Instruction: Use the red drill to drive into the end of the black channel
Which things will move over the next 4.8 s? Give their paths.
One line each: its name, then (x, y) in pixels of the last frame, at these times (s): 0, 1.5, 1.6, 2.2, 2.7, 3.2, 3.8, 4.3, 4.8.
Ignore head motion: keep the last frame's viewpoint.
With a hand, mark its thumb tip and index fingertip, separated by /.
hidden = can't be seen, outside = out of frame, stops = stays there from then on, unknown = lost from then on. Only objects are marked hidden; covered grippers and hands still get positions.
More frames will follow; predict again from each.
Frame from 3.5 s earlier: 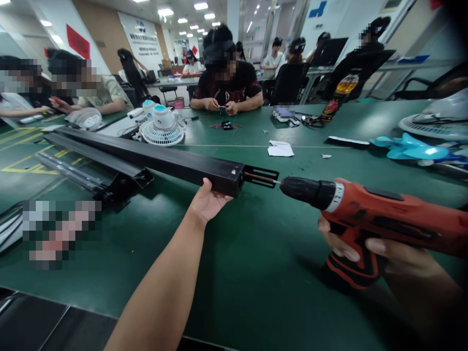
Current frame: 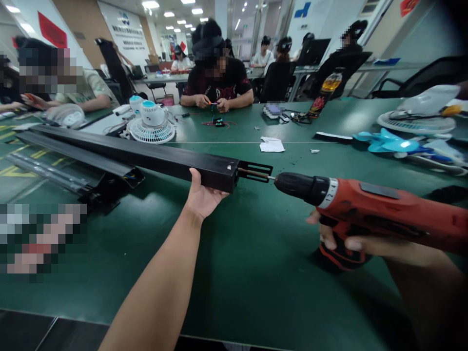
left hand: (185, 158)/(217, 166) (184, 159)/(216, 169) (183, 159)/(215, 171) (173, 161)/(211, 172) (174, 164)/(214, 163) (178, 162)/(216, 159) (178, 159)/(216, 163) stops

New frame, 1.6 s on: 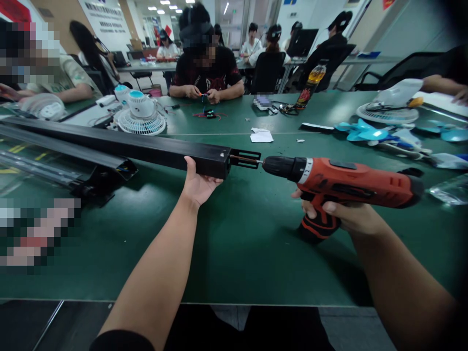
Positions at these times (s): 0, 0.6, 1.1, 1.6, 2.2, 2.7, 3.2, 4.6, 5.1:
left hand: (177, 149)/(208, 160) (167, 150)/(205, 160) (168, 153)/(207, 153) (172, 152)/(209, 148) (172, 148)/(209, 153) (174, 148)/(209, 150) (175, 147)/(210, 149) (174, 150)/(210, 145) (177, 151)/(210, 146)

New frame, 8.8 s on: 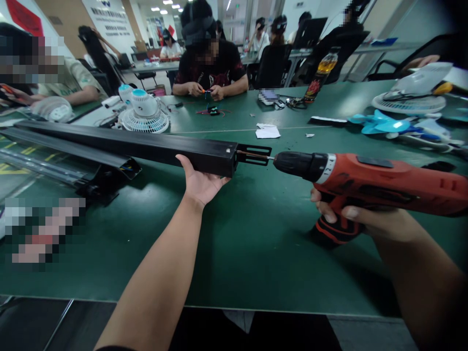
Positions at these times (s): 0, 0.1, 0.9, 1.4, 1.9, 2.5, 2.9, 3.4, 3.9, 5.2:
right hand: (346, 213)/(320, 191) (346, 212)/(319, 191) (346, 214)/(319, 191) (345, 214)/(318, 192) (343, 214)/(318, 193) (341, 215)/(317, 193) (342, 214)/(317, 191) (343, 214)/(318, 190) (341, 212)/(316, 190) (357, 214)/(317, 189)

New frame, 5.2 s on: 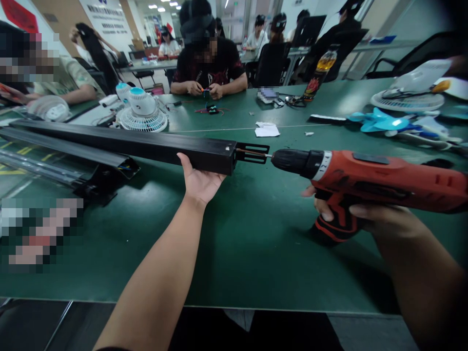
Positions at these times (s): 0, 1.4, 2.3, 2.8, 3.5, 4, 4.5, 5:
right hand: (357, 211)/(317, 186) (344, 222)/(312, 193) (346, 216)/(314, 188) (336, 210)/(314, 187) (343, 211)/(314, 186) stops

